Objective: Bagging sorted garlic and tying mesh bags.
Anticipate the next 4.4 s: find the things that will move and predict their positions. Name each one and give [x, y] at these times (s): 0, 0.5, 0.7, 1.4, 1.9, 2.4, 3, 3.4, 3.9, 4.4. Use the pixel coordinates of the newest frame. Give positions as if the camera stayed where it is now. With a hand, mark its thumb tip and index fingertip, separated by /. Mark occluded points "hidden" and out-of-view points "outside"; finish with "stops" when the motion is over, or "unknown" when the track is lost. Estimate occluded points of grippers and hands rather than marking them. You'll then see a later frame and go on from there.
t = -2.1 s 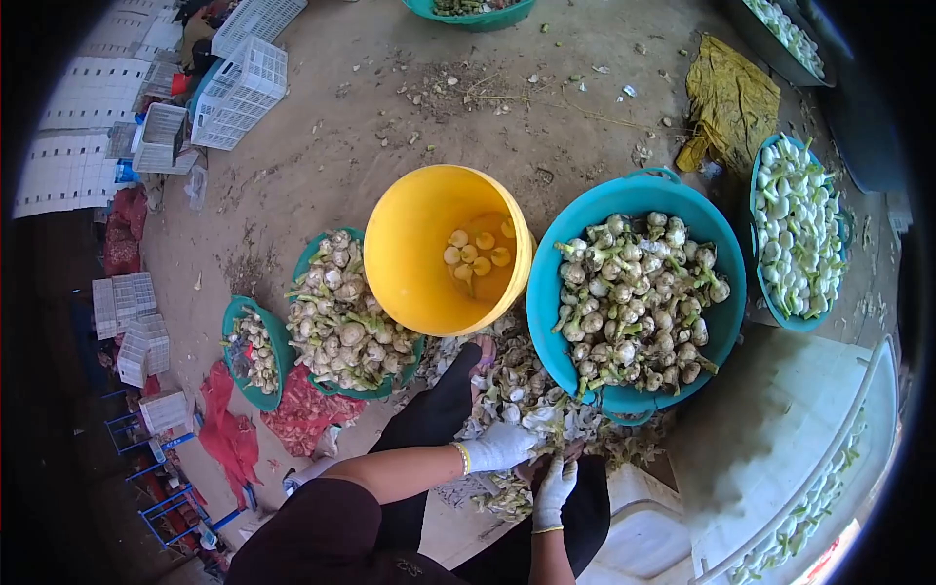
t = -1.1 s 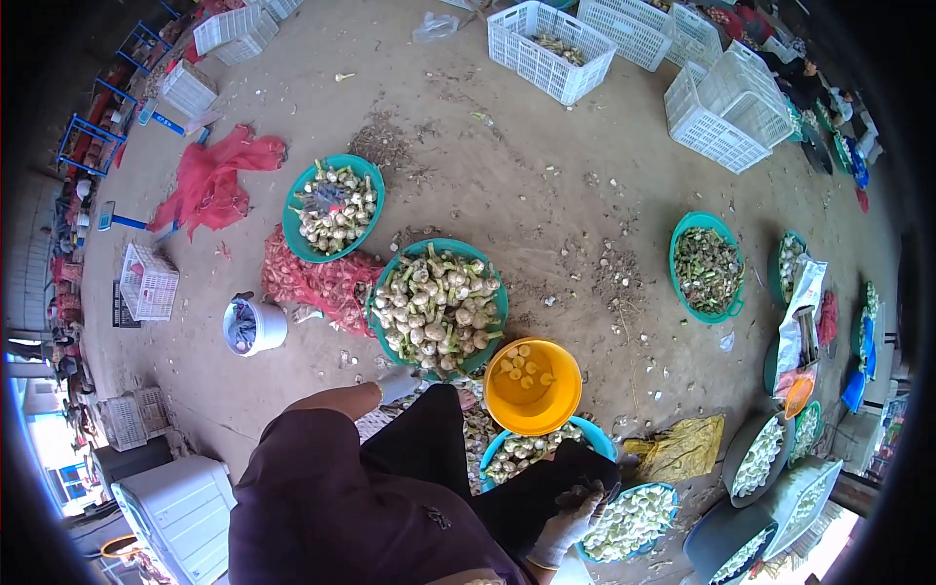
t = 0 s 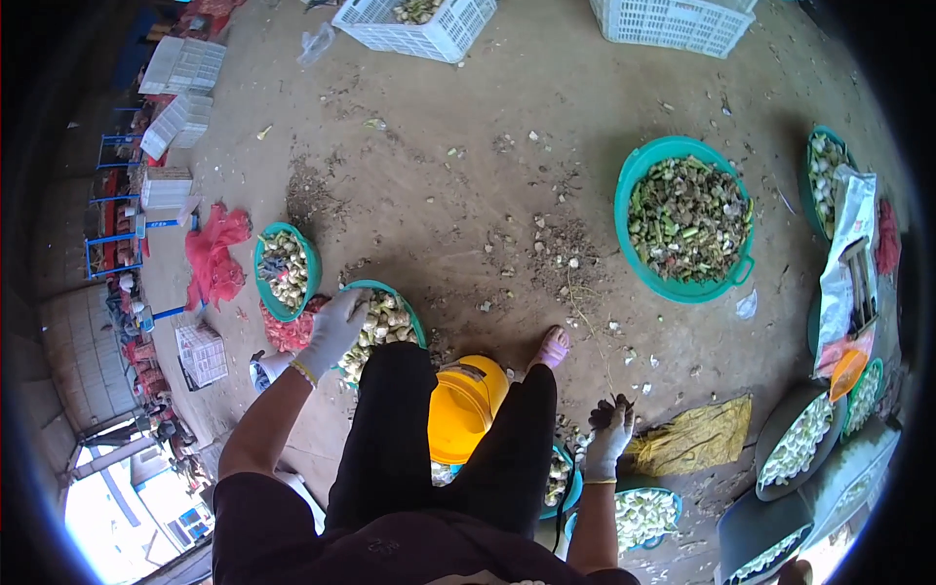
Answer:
small garlic trimming knife: hidden [608, 360] [595, 338] [612, 356] hidden hidden [592, 256] [452, 177] [456, 151] [460, 128]
pile of dirt and garlic scraps: [559, 252] [559, 252] [559, 252] [559, 252] [559, 252] [559, 252] [557, 240] [443, 178] [400, 184] [375, 177]
left hand: [367, 306]/[365, 294] [534, 289]/[540, 276] [524, 294]/[529, 281] [528, 265]/[530, 258] [498, 299]/[509, 280] [492, 343]/[505, 334] [554, 284]/[563, 280] [449, 215]/[451, 202] [492, 243]/[501, 228] [414, 214]/[409, 201]
right hand: [622, 403]/[618, 395] [600, 355]/[609, 354] [577, 341]/[596, 336] [608, 353]/[619, 355] [525, 314]/[530, 309] [525, 331]/[529, 324] [577, 258]/[590, 255] [452, 190]/[461, 178] [541, 170]/[553, 166] [451, 137]/[462, 129]

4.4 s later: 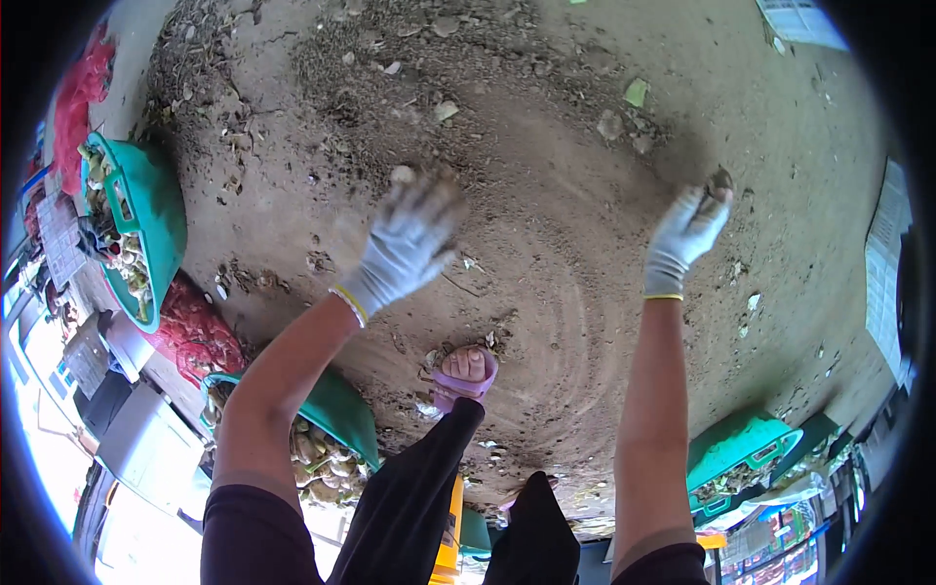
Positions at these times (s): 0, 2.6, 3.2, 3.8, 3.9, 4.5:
small garlic trimming knife: [720, 186] [219, 89] [199, 132] [207, 89] [207, 87] [219, 48]
pile of dirt and garlic scraps: [402, 80] [174, 82] [182, 91] [188, 83] [189, 89] [188, 96]
left hand: [460, 255]/[468, 213] [279, 107]/[241, 118] [266, 162]/[234, 181] [250, 146]/[223, 160] [253, 149]/[226, 161] [220, 171]/[202, 177]
right hand: [688, 179]/[709, 175] [237, 84]/[218, 88] [213, 120]/[203, 124] [176, 111]/[168, 110] [178, 121]/[172, 120] [223, 60]/[218, 55]

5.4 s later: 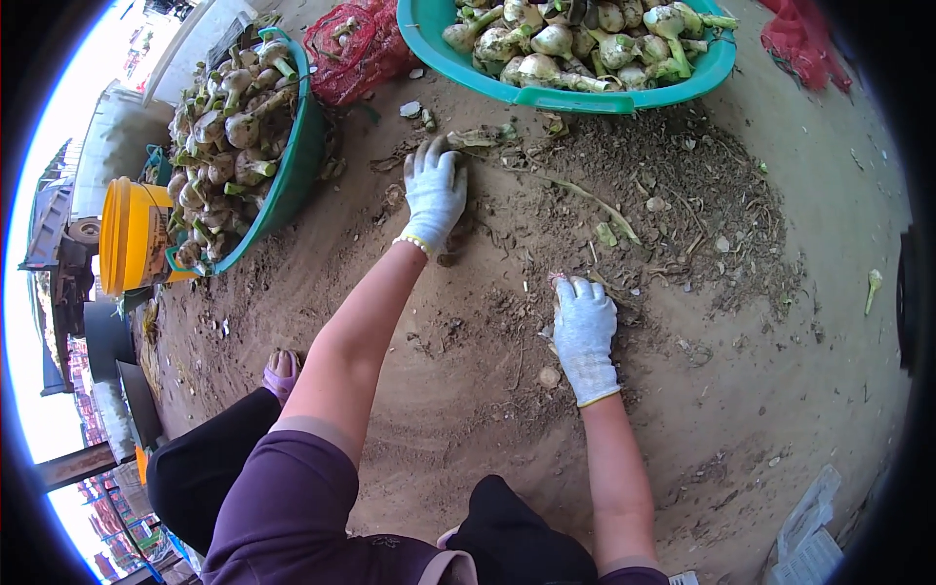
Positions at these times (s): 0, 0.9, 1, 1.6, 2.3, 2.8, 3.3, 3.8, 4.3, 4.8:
small garlic trimming knife: [557, 278] [541, 268] [548, 271] [532, 341] [528, 342] [614, 348] [687, 352] [742, 354] stops
pile of dirt and garlic scraps: [643, 212] [622, 220] [622, 220] [636, 240] [667, 236] [689, 216] [720, 230] [715, 220] stops
left hand: [470, 172]/[462, 153] [490, 243]/[496, 207] [464, 222]/[465, 198] [472, 235]/[464, 201] [541, 246]/[524, 210] [533, 310]/[504, 270] [700, 253]/[707, 202] [683, 262]/[696, 242] [688, 279]/[700, 267] [671, 288]/[685, 272]
right hand: [559, 306]/[564, 280] [536, 279]/[544, 266] [539, 282]/[549, 269] [520, 353]/[526, 345] [542, 356]/[541, 344] [672, 358]/[702, 357] [730, 357]/[750, 360] [726, 353]/[740, 353] [725, 356]/[734, 356] [725, 356]/[733, 356]

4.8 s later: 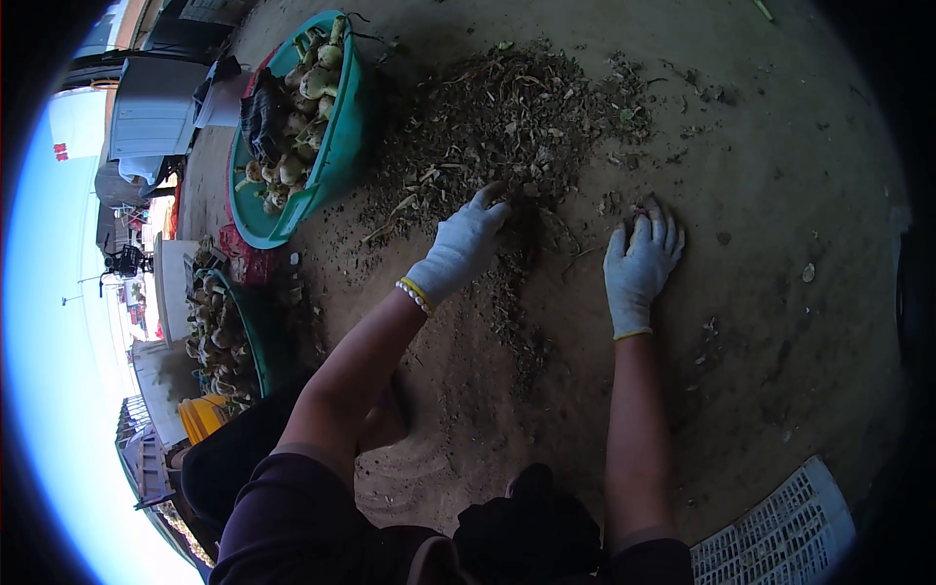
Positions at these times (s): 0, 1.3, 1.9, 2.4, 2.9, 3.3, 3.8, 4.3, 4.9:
small garlic trimming knife: [638, 211] [644, 217] [639, 217] [638, 215] [640, 220] [645, 226] [681, 237] [668, 230] [654, 232]
pile of dirt and garlic scraps: [490, 139] [499, 149] [495, 145] [495, 145] [490, 151] [493, 116] [460, 76] [469, 52] [468, 45]
left hand: [501, 228]/[503, 205] [412, 194]/[398, 180] [445, 194]/[447, 170] [346, 245]/[325, 236] [528, 385]/[552, 365] [519, 173]/[535, 152] [572, 276]/[605, 249] [571, 62]/[570, 33] [712, 120]/[724, 91]
right hand: [625, 227]/[638, 219] [632, 228]/[645, 222] [632, 228]/[645, 220] [634, 229]/[645, 221] [634, 231]/[644, 224] [639, 237]/[647, 228] [662, 238]/[680, 227] [659, 242]/[676, 230] [638, 241]/[655, 235]

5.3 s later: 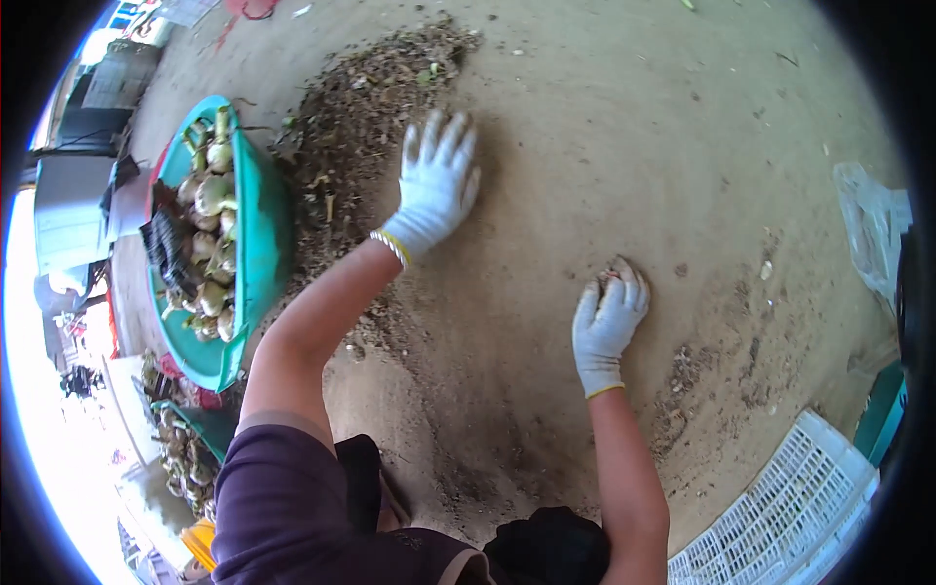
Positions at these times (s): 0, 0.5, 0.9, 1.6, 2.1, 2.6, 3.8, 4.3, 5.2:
small garlic trimming knife: [608, 275] [608, 270] [663, 289] hidden hidden [638, 318] hidden hidden hidden
pile of dirt and garlic scraps: [351, 132] [328, 122] [353, 108] [353, 108] [353, 108] [321, 141] [345, 124] [345, 124] hidden
left hand: [475, 178]/[477, 137] [367, 214]/[380, 185] [562, 467]/[593, 449] [519, 201]/[509, 155] [568, 372]/[584, 330] [421, 181]/[405, 141] [215, 545]/[228, 544] [156, 343]/[160, 318] unknown
right hand: [593, 283]/[604, 278] [590, 278]/[605, 270] [646, 303]/[655, 293] [587, 197]/[603, 185] [645, 155]/[656, 152] [627, 324]/[642, 316] outside outside unknown

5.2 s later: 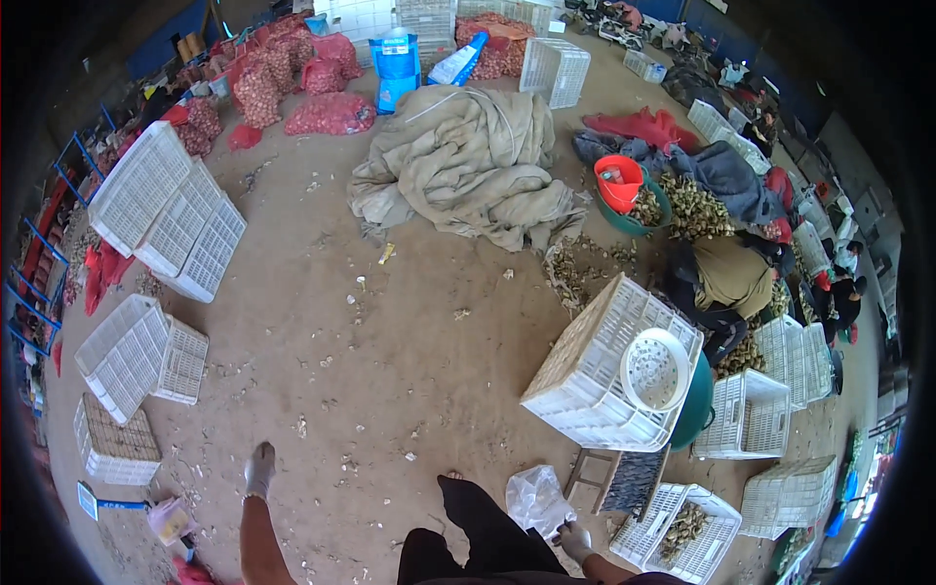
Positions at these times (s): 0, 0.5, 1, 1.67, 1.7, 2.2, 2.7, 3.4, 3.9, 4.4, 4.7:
large beige cloth tarp: [465, 164] [465, 164] [465, 164] [479, 164] [477, 160] [471, 142] [405, 147] [405, 184] [364, 180] [366, 238] [366, 238]
small garlic trimming knife: hidden [530, 375] hidden hidden hidden hidden [368, 106] [442, 221] hidden hidden hidden
left hand: [272, 449]/[271, 447] [313, 378]/[311, 381] [407, 133]/[405, 133] [443, 200]/[441, 207] [445, 195]/[444, 204] [451, 128]/[455, 140] [315, 76]/[322, 80] [320, 137]/[322, 142] [225, 154]/[232, 155] [233, 159]/[231, 166] [288, 153]/[286, 154]
right hand: [562, 529]/[559, 531] [537, 362]/[534, 367] [542, 204]/[547, 211] [534, 134]/[542, 136] [530, 134]/[537, 136] [441, 141]/[452, 141] [361, 107]/[367, 108] [441, 218]/[444, 222] [331, 193]/[337, 195] [403, 295]/[405, 304] [436, 310]/[435, 318]

